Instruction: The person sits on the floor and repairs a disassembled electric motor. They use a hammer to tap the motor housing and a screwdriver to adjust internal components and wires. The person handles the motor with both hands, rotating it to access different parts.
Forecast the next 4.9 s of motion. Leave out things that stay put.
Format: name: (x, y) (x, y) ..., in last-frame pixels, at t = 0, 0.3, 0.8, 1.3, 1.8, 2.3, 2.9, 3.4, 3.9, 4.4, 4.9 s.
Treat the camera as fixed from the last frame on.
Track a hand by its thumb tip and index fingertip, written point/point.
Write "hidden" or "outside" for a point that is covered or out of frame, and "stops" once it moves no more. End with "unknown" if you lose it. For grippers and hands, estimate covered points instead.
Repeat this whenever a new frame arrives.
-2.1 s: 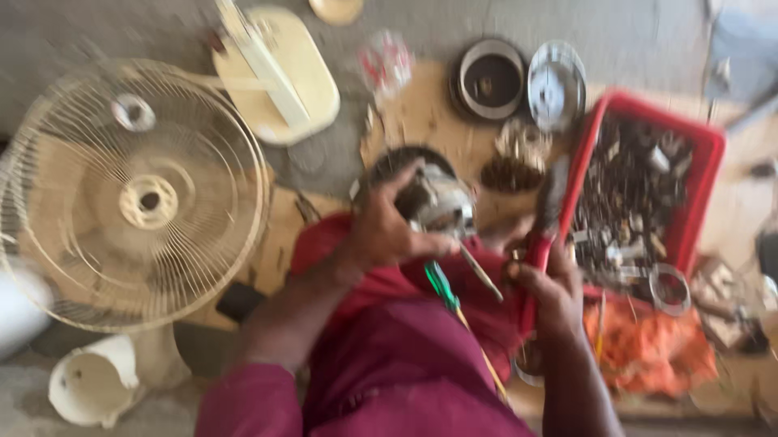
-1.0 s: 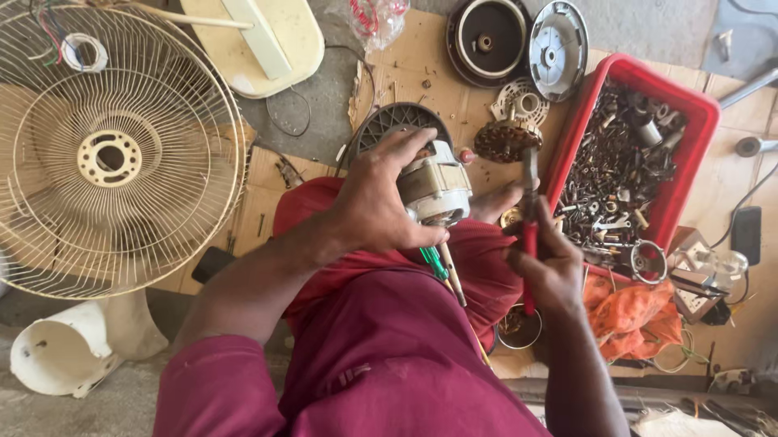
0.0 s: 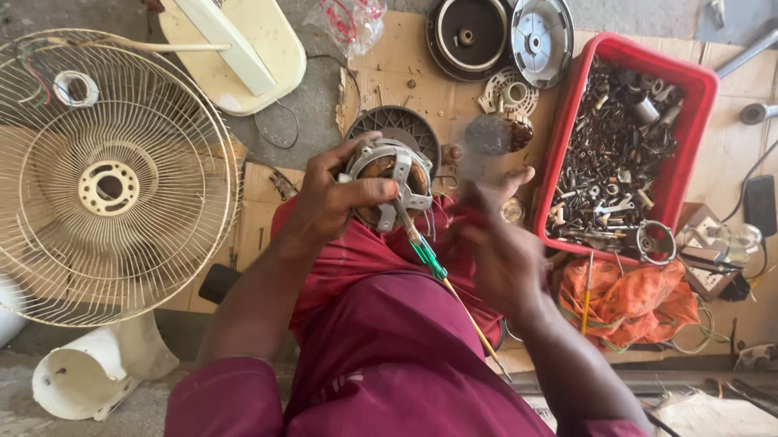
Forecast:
metal fan motor with shaft and wires: (390, 182) (386, 182) (423, 184) (416, 212) (384, 177) (382, 153) (378, 151) (368, 148) (379, 150) (388, 153) (375, 151)
red-handled pliers: (484, 170) (502, 181) (475, 154) (441, 155) (495, 153) (473, 179) (435, 216) (487, 264) (490, 260) (462, 187) (544, 155)
left hand: (381, 186)/(382, 143) (376, 172)/(377, 132) (415, 177)/(387, 140) (439, 216)/(384, 171) (378, 178)/(399, 152) (375, 157)/(378, 126) (369, 154)/(365, 118) (317, 124)/(376, 115) (331, 126)/(387, 118) (380, 160)/(388, 123) (367, 159)/(372, 124)
right hand: (480, 232)/(482, 183) (501, 213)/(529, 160) (442, 215)/(490, 153) (437, 237)/(455, 150) (486, 189)/(497, 138) (477, 216)/(491, 166) (450, 211)/(458, 169) (493, 272)/(481, 269) (495, 280)/(493, 254) (476, 222)/(486, 170) (505, 220)/(505, 186)

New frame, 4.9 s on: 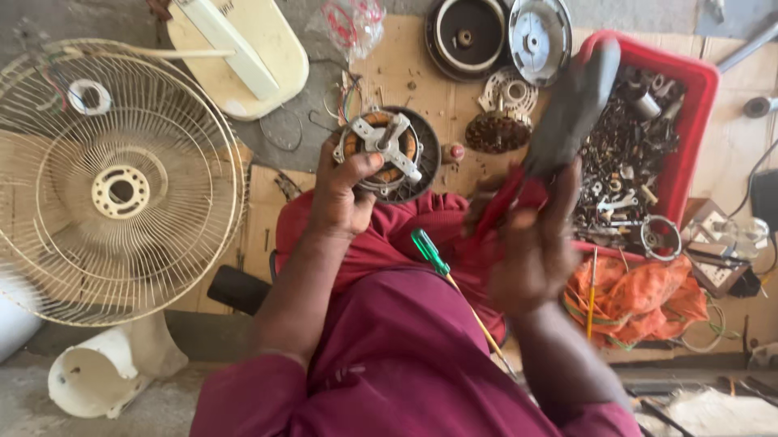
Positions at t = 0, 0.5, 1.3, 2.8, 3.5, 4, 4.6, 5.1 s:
metal fan motor with shaft and wires: (381, 151) (376, 156) (429, 196) (432, 193) (408, 180) (407, 178) (454, 220) (488, 182)
red-handled pliers: (545, 152) (503, 241) (483, 282) stops
left hand: (373, 158)/(378, 125) (336, 141)/(374, 113) (411, 166)/(434, 171) (402, 154)/(447, 179) (360, 146)/(430, 162) (359, 145)/(435, 168) (447, 196)/(456, 182) (478, 263)/(437, 166)
right hand: (508, 217)/(507, 184) (500, 254)/(494, 241) (485, 138)/(473, 100) (441, 109)/(428, 93) (499, 220)/(467, 228) (477, 227)/(449, 225) (525, 212)/(442, 188) (490, 223)/(508, 146)

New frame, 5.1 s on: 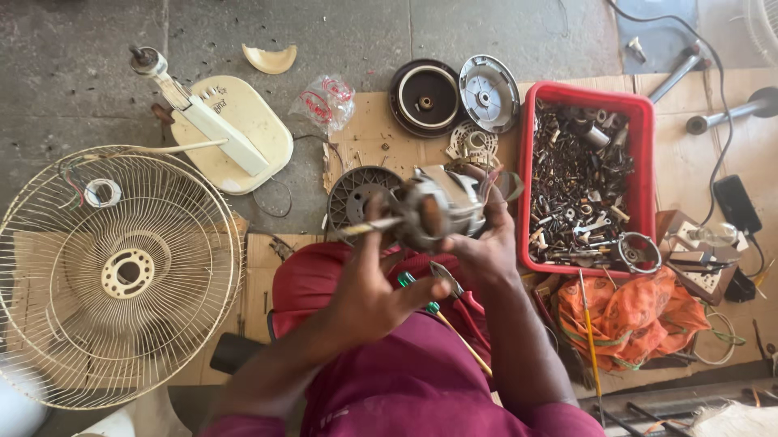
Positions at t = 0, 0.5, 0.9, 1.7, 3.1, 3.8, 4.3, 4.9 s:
metal fan motor with shaft and wires: (445, 206) (395, 215) (373, 218) (369, 210) (363, 218) (369, 209) (367, 211) (364, 239)
red-handled pliers: (459, 295) (459, 295) (473, 294) (441, 237) (469, 244) (459, 222) (600, 248) (491, 287)
left hand: (439, 280)/(393, 198) (364, 200)/(379, 192) (372, 228)/(369, 182) (312, 189)/(365, 176) (355, 223)/(362, 174) (319, 183)/(372, 175) (324, 185)/(367, 174) (356, 246)/(367, 189)
right hand: (450, 243)/(459, 173) (469, 283)/(499, 222) (480, 336)/(494, 293) (447, 271)/(457, 216) (463, 289)/(475, 238) (466, 264)/(470, 230) (486, 262)/(501, 244) (494, 316)/(492, 268)

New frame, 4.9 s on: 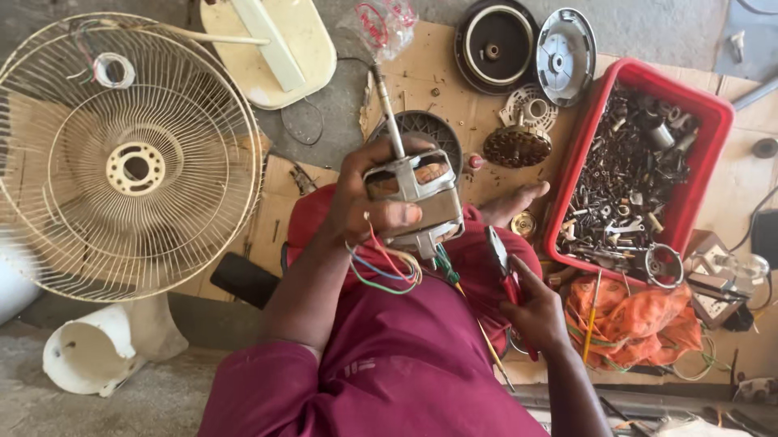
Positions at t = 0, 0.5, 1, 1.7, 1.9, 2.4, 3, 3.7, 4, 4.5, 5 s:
metal fan motor with shaft and wires: (415, 203) (414, 199) (420, 192) (407, 194) (414, 196) (411, 195) (404, 225) (430, 186) (486, 183) (450, 191) (430, 188)
red-handled pliers: (507, 277) (502, 290) (487, 284) (475, 198) (464, 188) (523, 205) (492, 291) (494, 280) (494, 280) (494, 280) hidden
left hand: (406, 209)/(427, 150) (414, 216)/(426, 152) (391, 187)/(412, 152) (383, 145)/(429, 161) (388, 146)/(430, 162) (389, 159)/(437, 175) (372, 147)/(430, 160) (390, 146)/(442, 150) (442, 166)/(468, 169) (454, 186)/(460, 158) (422, 167)/(450, 156)
right hand: (503, 306)/(511, 258) (496, 312)/(507, 275) (482, 316)/(503, 282) (499, 250)/(499, 210) (488, 242)/(493, 203) (512, 252)/(520, 214) (507, 305)/(503, 297) (516, 314)/(518, 217) (482, 236)/(497, 142) (502, 212)/(500, 159) (442, 258)/(416, 252)

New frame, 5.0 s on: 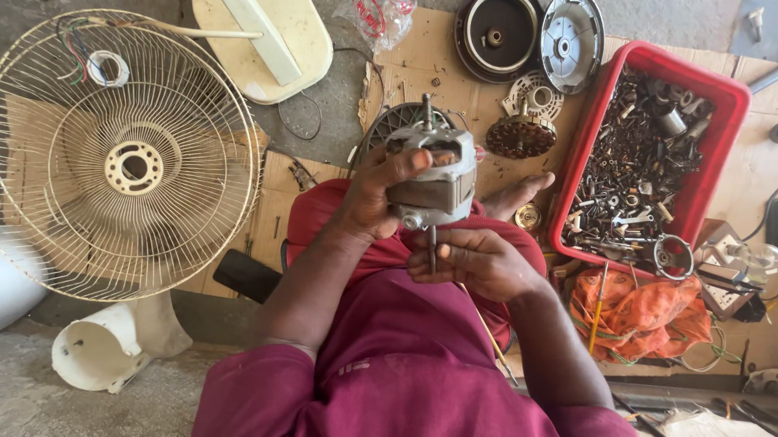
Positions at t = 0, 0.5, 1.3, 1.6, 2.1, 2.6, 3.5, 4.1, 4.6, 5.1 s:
metal fan motor with shaft and wires: (430, 176) (434, 163) (423, 162) (421, 159) (412, 169) (407, 170) (408, 181) (405, 183) (414, 172) (422, 162)
red-handled pliers: hidden hidden hidden hidden (495, 265) (501, 272) (518, 166) (527, 231) (543, 285) (543, 285)
left hand: (418, 156)/(450, 142) (456, 191)/(449, 143) (447, 199)/(443, 142) (411, 152)/(416, 125) (376, 129)/(414, 124) (362, 133)/(406, 133) (401, 165)/(427, 138) (398, 181)/(425, 143) (404, 165)/(421, 132) (426, 161)/(431, 123)
right hand: (445, 247)/(418, 241) (439, 229)/(422, 224) (435, 228)/(419, 234) (433, 227)/(417, 229) (494, 255)/(494, 246) (497, 310)/(526, 279) (536, 221)/(526, 159) (535, 283)/(530, 248) (503, 254)/(500, 234) (438, 229)/(421, 224)

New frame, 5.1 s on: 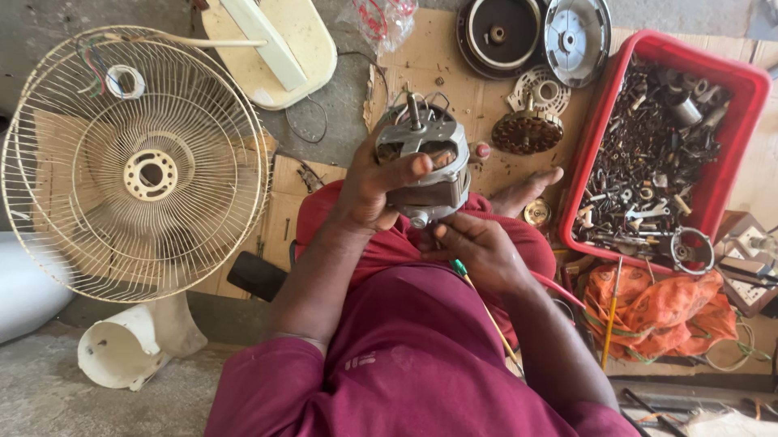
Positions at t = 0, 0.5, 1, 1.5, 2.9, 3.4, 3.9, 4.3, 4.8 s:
metal fan motor with shaft and wires: (422, 164) (433, 168) (440, 182) (499, 228) (410, 163) (413, 166) (404, 154) (401, 154) (400, 144)
left hand: (421, 162)/(428, 125) (449, 189)/(446, 135) (453, 210)/(457, 149) (501, 300)/(529, 164) (417, 149)/(409, 140) (413, 154)/(407, 148) (388, 154)/(385, 144) (382, 142)/(386, 133) (400, 131)/(395, 124)
right hand: (441, 230)/(424, 225) (437, 226)/(423, 226) (492, 236)/(457, 187) (520, 204)/(488, 169) (440, 232)/(440, 216) (434, 199)/(429, 184) (496, 224)/(493, 214) (650, 316)/(655, 310) (538, 278)/(536, 273)

